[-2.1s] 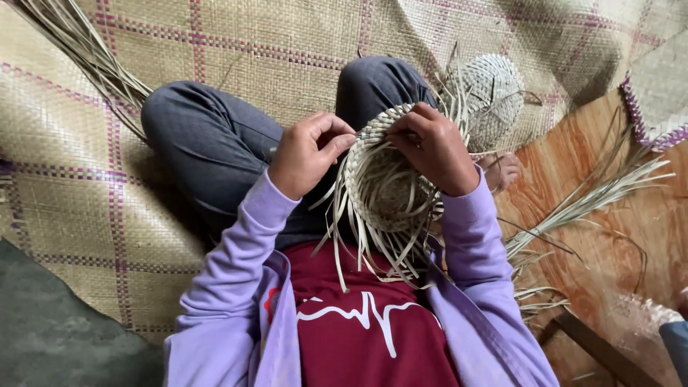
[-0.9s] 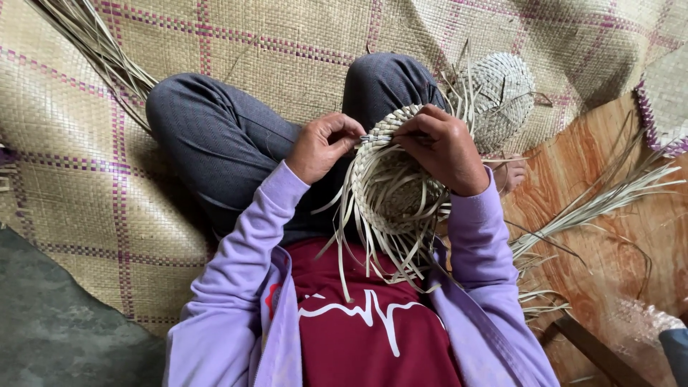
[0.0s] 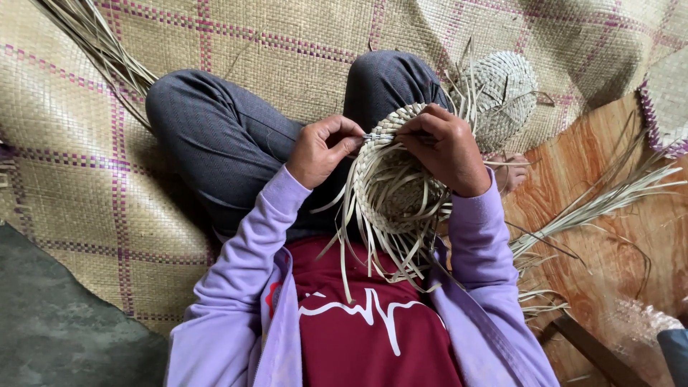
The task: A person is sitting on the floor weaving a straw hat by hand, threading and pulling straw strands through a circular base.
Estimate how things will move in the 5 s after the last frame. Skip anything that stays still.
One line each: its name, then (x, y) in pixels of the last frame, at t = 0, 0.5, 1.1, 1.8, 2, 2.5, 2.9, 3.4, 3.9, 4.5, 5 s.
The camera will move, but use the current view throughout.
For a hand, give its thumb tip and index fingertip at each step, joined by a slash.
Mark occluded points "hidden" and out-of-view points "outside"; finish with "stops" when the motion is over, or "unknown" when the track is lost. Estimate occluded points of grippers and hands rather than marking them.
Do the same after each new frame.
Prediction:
thin metal weaving needle: (381, 137) (381, 136) hidden hidden hidden hidden hidden (423, 140) (404, 141) (379, 141) (377, 138)
left hand: (361, 138)/(362, 134) (365, 136)/(364, 132) (373, 121)/(360, 133) (370, 140)/(370, 120) (370, 139)/(371, 120) (371, 156)/(359, 153) (379, 153)/(371, 145) (373, 145)/(366, 136) (369, 145)/(365, 138) (354, 167)/(339, 181) (358, 135)/(351, 135)
right hand: (401, 138)/(404, 134) (402, 139)/(403, 134) (402, 138)/(398, 134) (419, 144)/(396, 138) (424, 144)/(392, 140) (427, 145)/(397, 141) (410, 149)/(391, 144) (452, 151)/(432, 144) (465, 145)/(462, 131) (397, 132)/(397, 132) (389, 131)/(397, 131)

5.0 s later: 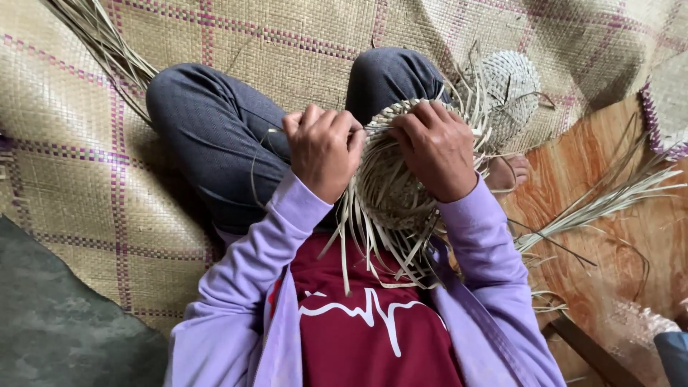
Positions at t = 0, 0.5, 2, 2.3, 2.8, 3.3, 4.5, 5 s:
thin metal weaving needle: (381, 131) (379, 128) (387, 138) (389, 146) (395, 144) (395, 142) (393, 147) (391, 152)
left hand: (362, 128)/(354, 128) (361, 138)/(354, 143) (371, 153)/(374, 139) (373, 154)/(376, 142) (370, 152)/(375, 140) (372, 159)/(361, 149) (370, 162)/(353, 147) (376, 162)/(368, 150)
right hand: (393, 125)/(401, 125) (394, 125)/(402, 127) (387, 144)/(399, 138) (392, 152)/(399, 149) stops

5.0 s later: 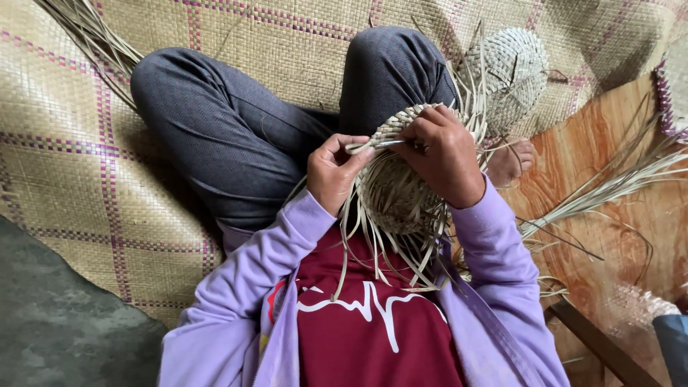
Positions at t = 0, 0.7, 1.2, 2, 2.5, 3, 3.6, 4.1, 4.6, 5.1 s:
thin metal weaving needle: (391, 142) (396, 124) (393, 136) (395, 128) (392, 134) (403, 131) hidden hidden hidden hidden
left hand: (375, 152)/(368, 139) (369, 136)/(362, 126) (371, 142)/(362, 134) (366, 140)/(366, 130) (374, 146)/(366, 129) (372, 145)/(364, 136) (372, 145)/(365, 133) (379, 141)/(372, 137) (356, 127)/(371, 134) (366, 136)/(368, 145)
right hand: (393, 144)/(406, 136) (403, 131)/(410, 123) (398, 140)/(403, 131) (402, 135)/(409, 128) (393, 146)/(402, 134) (402, 148)/(412, 142) (420, 150)/(426, 143) (420, 148)/(426, 140) (419, 148)/(425, 140) (429, 146)/(440, 135)

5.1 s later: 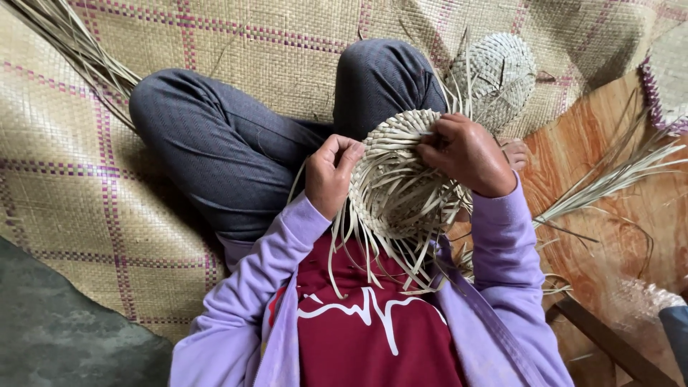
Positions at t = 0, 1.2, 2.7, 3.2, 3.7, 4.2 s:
unfinished woven straw hat with loose strands: (404, 174) (406, 163) (411, 163) stops
left hand: (358, 145)/(361, 153) (345, 125)/(348, 139) (362, 120)/(360, 133) (368, 113)/(363, 128) (384, 112)/(373, 122) (386, 101)/(379, 114)
right hand: (421, 151)/(431, 140) (385, 166)/(395, 163) (391, 166)/(400, 164) stops

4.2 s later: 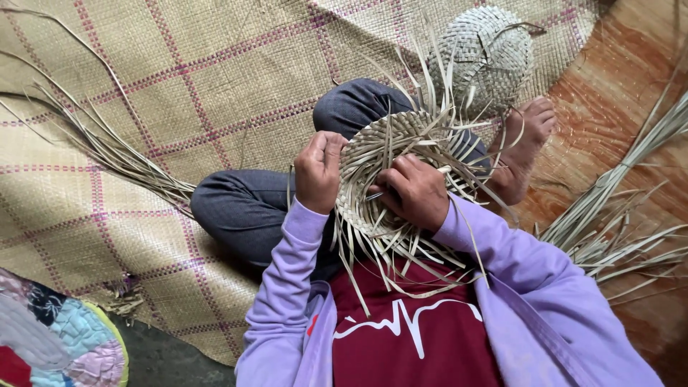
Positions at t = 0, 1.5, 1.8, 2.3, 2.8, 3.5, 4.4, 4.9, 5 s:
unfinished woven straw hat with loose strands: (396, 174) (399, 175) (400, 175) (404, 175) (405, 175) (407, 175) (412, 178) (415, 178) (418, 177)
left hand: (339, 137)/(345, 147) (353, 127)/(353, 141) (363, 125)/(359, 136) (374, 121)/(366, 127) (381, 117)/(371, 122) (390, 110)/(381, 116) (401, 110)/(389, 117) (417, 109)/(399, 115) (421, 105)/(404, 106)
right hand: (374, 183)/(382, 181) (375, 185)/(380, 170) (375, 185)/(373, 158) (378, 181)/(383, 155) (379, 181)/(384, 156) (380, 181)/(385, 157) (380, 185)/(387, 164) (382, 185)/(394, 171) (388, 183)/(395, 163)

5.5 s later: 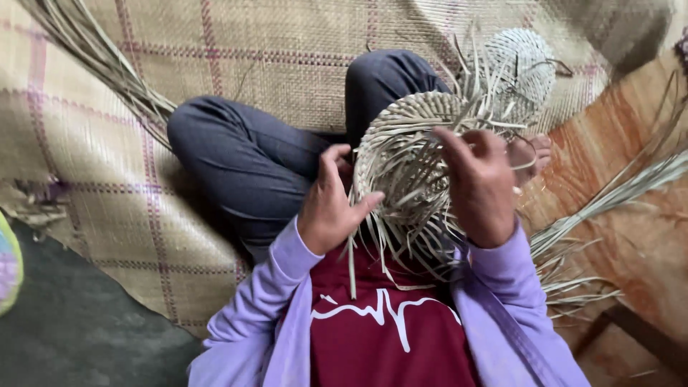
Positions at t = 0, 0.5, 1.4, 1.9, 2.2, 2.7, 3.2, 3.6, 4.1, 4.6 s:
unfinished woven straw hat with loose strands: (413, 161) (398, 171) (392, 169) (392, 169) (392, 170) (393, 173) (396, 175) (398, 174) (395, 174) (398, 169)
left hand: (381, 193)/(347, 142) (345, 183)/(348, 156) (351, 148)/(352, 136) (353, 149)/(352, 126) (355, 150)/(353, 124) (359, 148)/(356, 122) (346, 149)/(350, 132) (304, 154)/(308, 146) (337, 140)/(335, 130) (345, 140)/(345, 126)
right hand: (445, 147)/(435, 128) (520, 185)/(526, 189) (391, 142)/(377, 141) (391, 135)/(380, 136) (395, 131)/(383, 137) (392, 135)/(380, 139) (394, 132)/(374, 137) (395, 133)/(374, 137) (393, 131)/(371, 133) (389, 131)/(369, 129)

